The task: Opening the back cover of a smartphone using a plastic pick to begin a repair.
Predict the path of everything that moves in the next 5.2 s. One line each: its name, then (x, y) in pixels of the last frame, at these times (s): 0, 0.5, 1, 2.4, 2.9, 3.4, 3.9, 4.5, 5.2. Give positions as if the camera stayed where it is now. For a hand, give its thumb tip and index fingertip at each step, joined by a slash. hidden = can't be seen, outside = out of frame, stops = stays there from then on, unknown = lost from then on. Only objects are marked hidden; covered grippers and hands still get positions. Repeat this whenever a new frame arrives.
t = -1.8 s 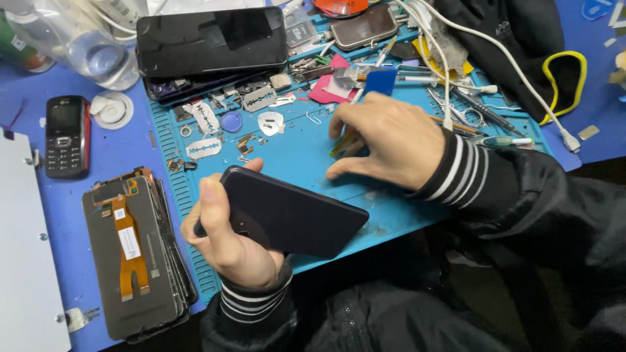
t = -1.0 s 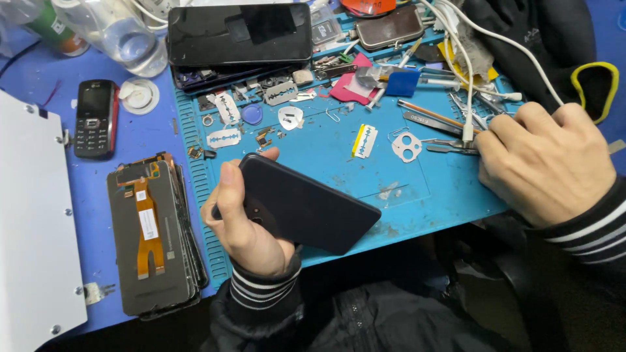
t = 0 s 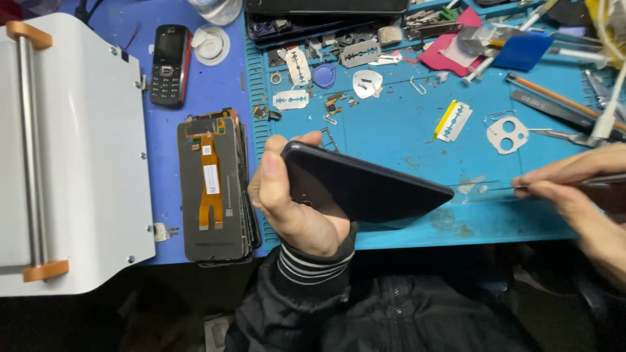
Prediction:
black smartphone: (362, 188) (358, 173) (351, 174) (363, 182) (363, 186) (360, 172) (354, 171) (349, 172) (347, 175)
metal pry tool: (587, 182) (527, 148) (515, 192) outside outside (548, 169) (527, 187) (517, 212) (447, 177)
left hand: (271, 157)/(319, 147) (277, 145)/(326, 148) (276, 150)/(319, 166) (290, 152)/(345, 144) (293, 159)/(347, 152) (295, 140)/(344, 147) (293, 141)/(345, 136) (301, 145)/(327, 174) (298, 149)/(324, 174)
right hand: (565, 198)/(532, 188) (470, 143)/(474, 146) (454, 188)/(424, 182) (471, 186)/(491, 174) (464, 183)/(489, 175) (469, 143)/(452, 175) (453, 190)/(414, 164) (467, 191)/(429, 171) (452, 170)/(430, 170)

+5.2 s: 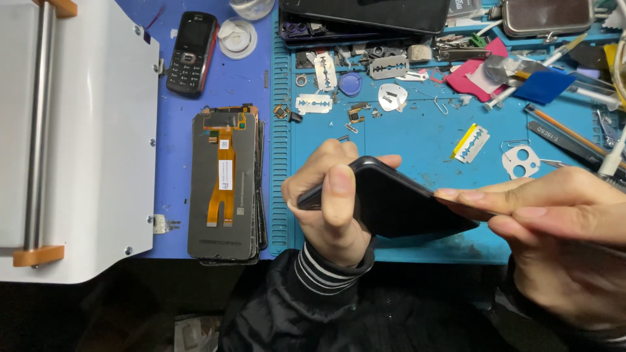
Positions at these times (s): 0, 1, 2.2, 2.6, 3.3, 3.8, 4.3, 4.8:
black smartphone: (391, 200) (390, 196) (396, 214) (403, 206) (398, 204) (401, 203) (399, 202) (404, 195)
metal pry tool: (499, 215) (504, 218) (549, 210) outside (546, 224) stops
razor blade with yellow taped edge: (471, 143) (471, 143) (471, 143) (471, 143) (471, 143) (471, 143) (464, 136) (498, 189)
left hand: (344, 168)/(361, 195) (335, 164)/(353, 197) (354, 176)/(372, 203) (344, 167)/(397, 168) (333, 161)/(369, 184) (329, 165)/(365, 192) (333, 161)/(383, 157) (337, 150)/(366, 178)
right hand: (497, 206)/(468, 201) (509, 205)/(480, 205) (490, 192)/(471, 202) outside (580, 211)/(578, 182) (526, 165)/(534, 139) (472, 153)/(466, 129) (492, 198)/(501, 172)

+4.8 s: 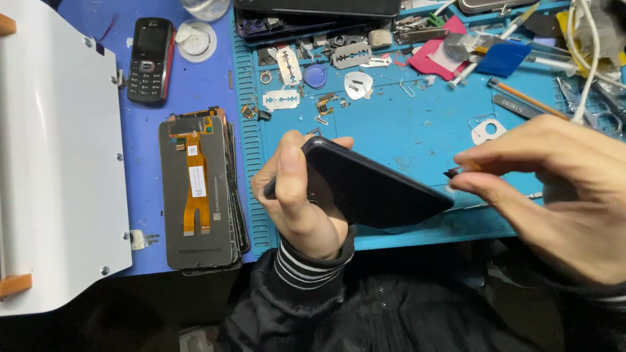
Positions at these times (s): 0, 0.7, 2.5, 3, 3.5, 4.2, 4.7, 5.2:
black smartphone: (367, 187) (366, 171) (362, 180) (360, 183) (366, 183) (361, 185) (367, 192) (366, 211)
razor blade with yellow taped edge: (462, 170) (432, 168) (417, 169) (421, 176) (425, 183) (439, 197) (417, 186) (397, 195)
left hand: (293, 150)/(330, 174) (302, 131)/(329, 168) (316, 149)/(330, 188) (320, 157)/(330, 194) (327, 159)/(339, 188) (312, 159)/(332, 187) (327, 165)/(346, 188) (321, 190)/(376, 175)
right hand: (456, 180)/(461, 153) (433, 167)/(432, 162) (416, 158)/(419, 164) unknown

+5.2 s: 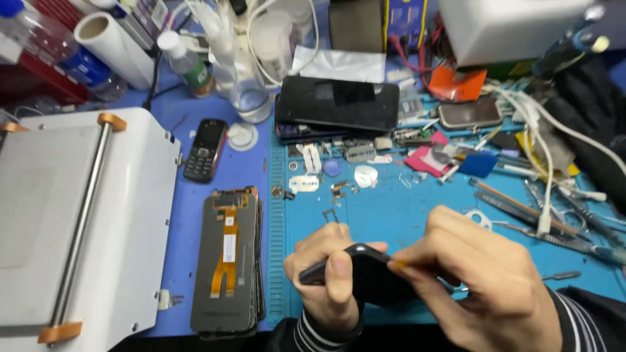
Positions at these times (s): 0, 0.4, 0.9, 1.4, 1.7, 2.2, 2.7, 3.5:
black smartphone: (374, 276) (379, 279) (378, 278) (378, 280) (380, 282) (372, 268) (372, 263) (367, 264)
razor blade with yellow taped edge: (398, 263) (427, 279) (446, 288) (432, 280) (419, 274) (416, 270) (439, 280) (422, 273)
left hand: (341, 255)/(381, 247) (343, 250)/(362, 268) (341, 247)/(377, 241) (343, 248)/(383, 238) (348, 253)/(386, 253) (347, 249)/(376, 247) (347, 242)/(371, 250) (340, 244)/(367, 253)
right hand: (397, 266)/(400, 265) (429, 280)/(429, 282) (443, 287)/(446, 290) (426, 276)/(430, 280) (415, 273)/(416, 273) (415, 268)/(407, 268) (434, 285)/(437, 282) (415, 272)/(412, 268)

